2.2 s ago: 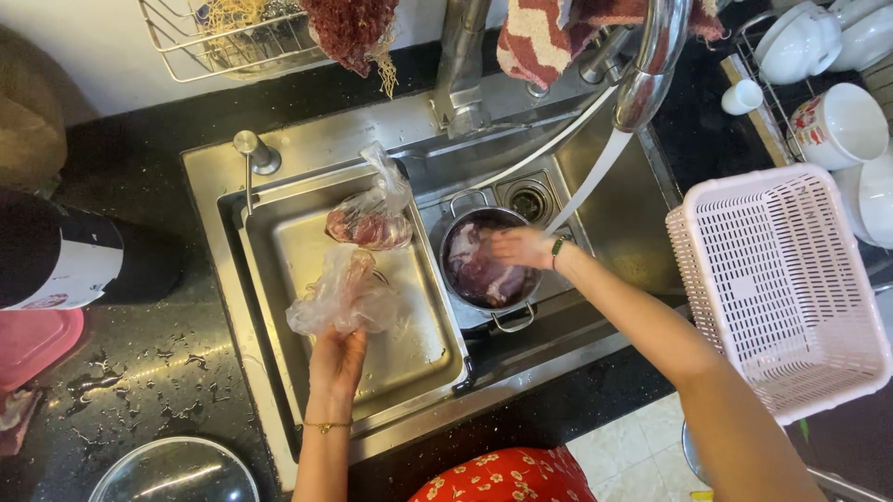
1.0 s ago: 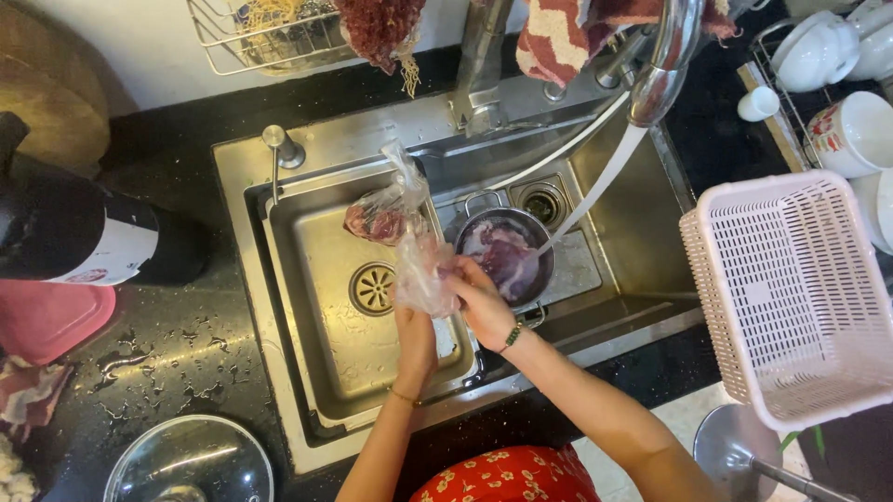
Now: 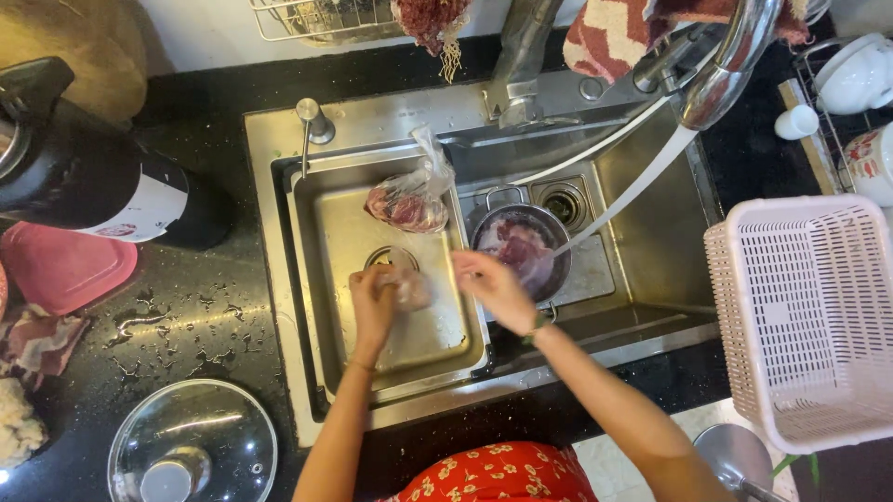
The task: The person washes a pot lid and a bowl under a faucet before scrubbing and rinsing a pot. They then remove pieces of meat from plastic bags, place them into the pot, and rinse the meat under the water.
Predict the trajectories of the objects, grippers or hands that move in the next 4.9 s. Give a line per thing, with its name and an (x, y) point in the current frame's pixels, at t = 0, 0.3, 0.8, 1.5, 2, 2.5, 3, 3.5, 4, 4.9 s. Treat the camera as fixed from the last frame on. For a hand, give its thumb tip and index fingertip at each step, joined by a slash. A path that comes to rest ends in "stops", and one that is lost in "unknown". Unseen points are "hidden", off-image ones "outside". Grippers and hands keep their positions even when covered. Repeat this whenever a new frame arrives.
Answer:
empty clear plastic bag: (403, 284) (384, 290) (394, 278) (395, 266) (381, 272) stops
raw meat pieces: (519, 251) (519, 251) (519, 251) (512, 249) (518, 249) (515, 259) (554, 261) (561, 258) (552, 251) (546, 244)
left hand: (390, 288)/(392, 270) (379, 281)/(381, 273) (385, 279)/(376, 245) (421, 281)/(420, 252) (453, 304)/(454, 280) (493, 309)/(496, 290) (551, 246)/(552, 240) (520, 253)/(512, 237) (511, 247)/(503, 239) (535, 246)/(540, 229)
right hand: (465, 279)/(458, 257) (538, 245)/(534, 234) (535, 240)/(525, 232) (499, 271)/(511, 248) (486, 278)/(513, 245) (514, 248)/(519, 244) (583, 251)/(582, 252) (574, 249)/(574, 249) (572, 247)/(574, 248) (553, 250)/(560, 242)

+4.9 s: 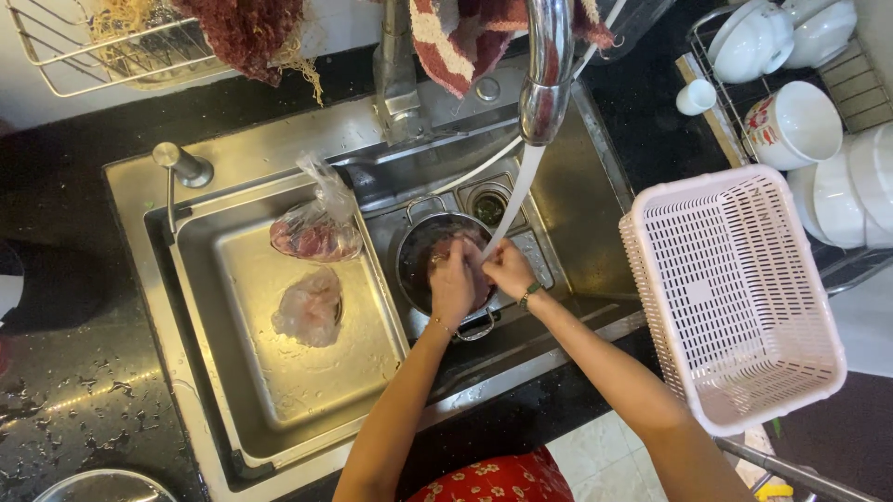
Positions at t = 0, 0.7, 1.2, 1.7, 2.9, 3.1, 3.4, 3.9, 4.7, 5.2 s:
raw meat pieces: (460, 268) (449, 270) (439, 264) (446, 268) (504, 217) (514, 207) (529, 198) (541, 182) (565, 171) (554, 177)
steel pot with two handles: (448, 266) (448, 266) (448, 266) (448, 266) (454, 263) (463, 261) (477, 256) (492, 257) (494, 260) (483, 283)
left hand: (461, 263)/(465, 245) (483, 263)/(472, 264) (471, 267)/(463, 239) (480, 271)/(479, 249) (516, 189)/(510, 180) (532, 175)/(527, 165) (548, 160)/(540, 149) (557, 145)/(546, 131) (579, 127)/(566, 111) (565, 134)/(559, 123)
right hand: (484, 263)/(490, 254) (494, 273)/(486, 264) (475, 150)/(462, 144) (506, 94)/(469, 97) (455, 317)/(445, 311) (466, 310)/(451, 303) (474, 297)/(470, 293) (496, 264)/(502, 266) (538, 233)/(528, 240) (528, 250)/(517, 256)

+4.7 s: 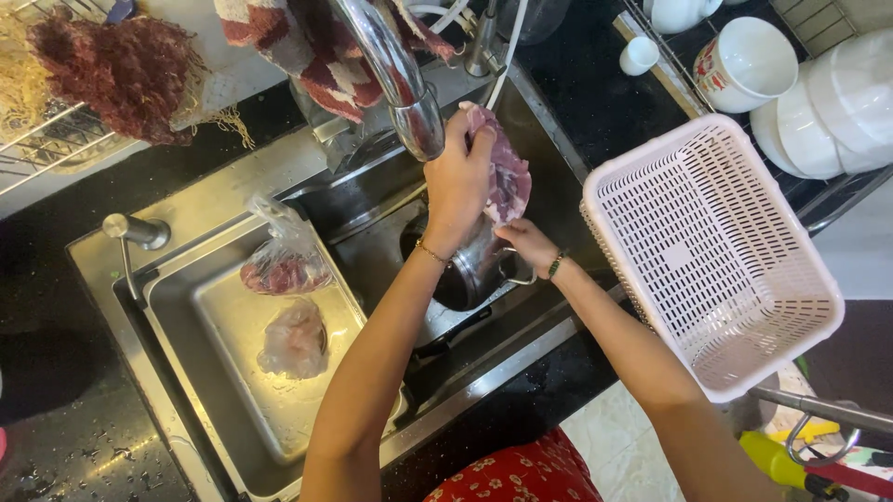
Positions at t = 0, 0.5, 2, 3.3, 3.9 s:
raw meat pieces: (495, 167) (485, 175) (385, 300) (343, 326) (343, 326)
steel pot with two handles: (463, 262) (454, 288) (420, 329) (321, 337) (341, 314)
left hand: (486, 126)/(474, 111) (475, 135)/(470, 125) (416, 310)/(407, 292) (262, 336)/(181, 327) (269, 328)/(281, 321)
right hand: (496, 228)/(489, 237) (488, 248)/(479, 255) (473, 394)/(470, 394) (373, 397)/(373, 396) (403, 294)/(402, 276)

